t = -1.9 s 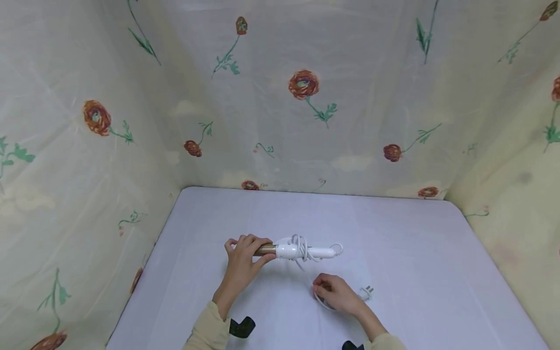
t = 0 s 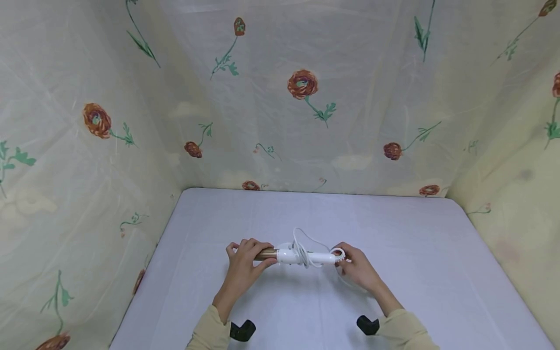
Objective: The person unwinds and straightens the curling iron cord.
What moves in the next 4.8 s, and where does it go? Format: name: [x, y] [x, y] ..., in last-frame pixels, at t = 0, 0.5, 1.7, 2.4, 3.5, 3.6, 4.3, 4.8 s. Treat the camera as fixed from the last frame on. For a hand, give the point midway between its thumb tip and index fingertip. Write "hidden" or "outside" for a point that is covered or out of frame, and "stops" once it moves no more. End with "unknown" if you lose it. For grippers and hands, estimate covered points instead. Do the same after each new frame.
white and gold curling iron with cord: [288, 256] [287, 257] [287, 256] [284, 250] [283, 245] [283, 245] [287, 246] [291, 246]
right hand: [341, 251] [345, 244] [350, 249] [340, 274] [336, 291] [335, 291] [328, 254] [326, 262]

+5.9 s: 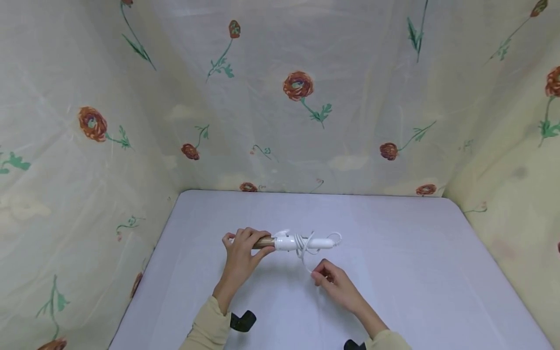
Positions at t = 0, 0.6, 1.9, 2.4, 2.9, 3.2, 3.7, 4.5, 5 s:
right hand: [321, 267] [323, 260] [339, 244] [344, 241] [347, 243] [345, 247] [338, 259] [329, 277] [326, 282]

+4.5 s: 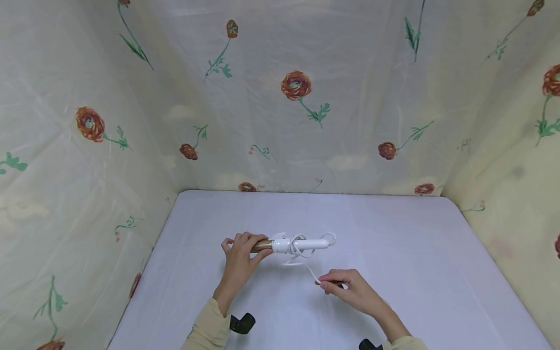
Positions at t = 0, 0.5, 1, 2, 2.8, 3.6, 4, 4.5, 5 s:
right hand: [328, 276] [325, 282] [323, 282] [323, 270] [306, 255] [315, 252] [321, 242] [329, 230] [334, 233]

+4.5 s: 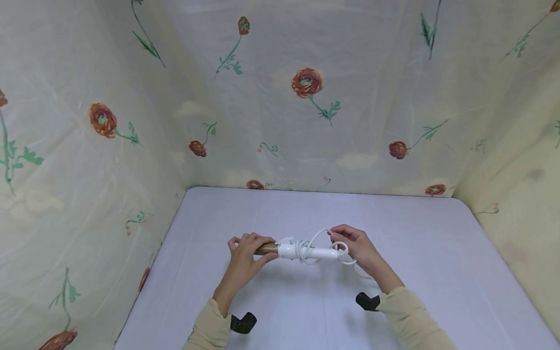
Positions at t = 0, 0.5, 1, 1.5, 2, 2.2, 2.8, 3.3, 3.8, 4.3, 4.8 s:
right hand: [337, 230] [343, 233] [347, 238] [345, 250] [338, 266] [336, 268] [328, 276] [328, 275] [330, 266] [334, 257] [340, 249]

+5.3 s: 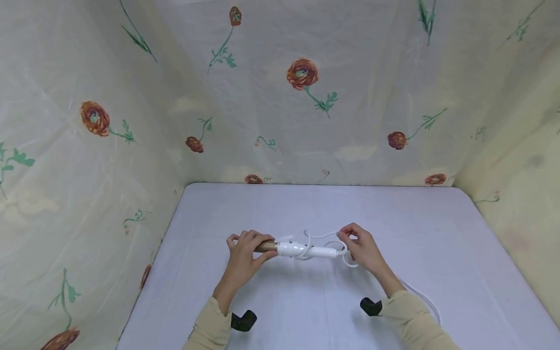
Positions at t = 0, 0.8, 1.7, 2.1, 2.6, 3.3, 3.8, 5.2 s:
white and gold curling iron with cord: [287, 249] [285, 249] [284, 237] [284, 233] [288, 230] [293, 230] [290, 231] [288, 250]
left hand: [287, 241] [285, 241] [284, 233] [284, 229] [288, 226] [292, 224] [290, 225] [287, 240]
right hand: [345, 230] [352, 222] [346, 267] [338, 278] [324, 250] [316, 249] [315, 249] [337, 227]

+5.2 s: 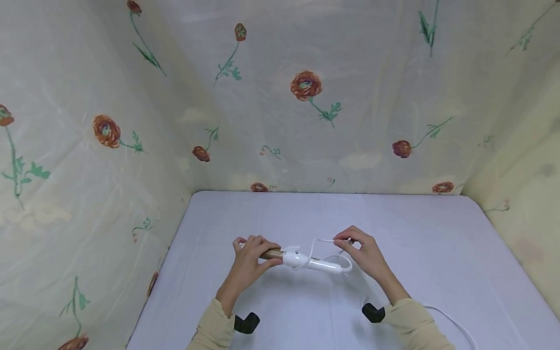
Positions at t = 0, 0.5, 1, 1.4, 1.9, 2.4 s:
white and gold curling iron with cord: [293, 260] [288, 245] [289, 235] [286, 234] [293, 277] [297, 278]
left hand: [292, 250] [288, 240] [289, 232] [286, 232] [292, 269] [297, 271]
right hand: [342, 237] [340, 243] [333, 268] [331, 262] [346, 238] [351, 234]

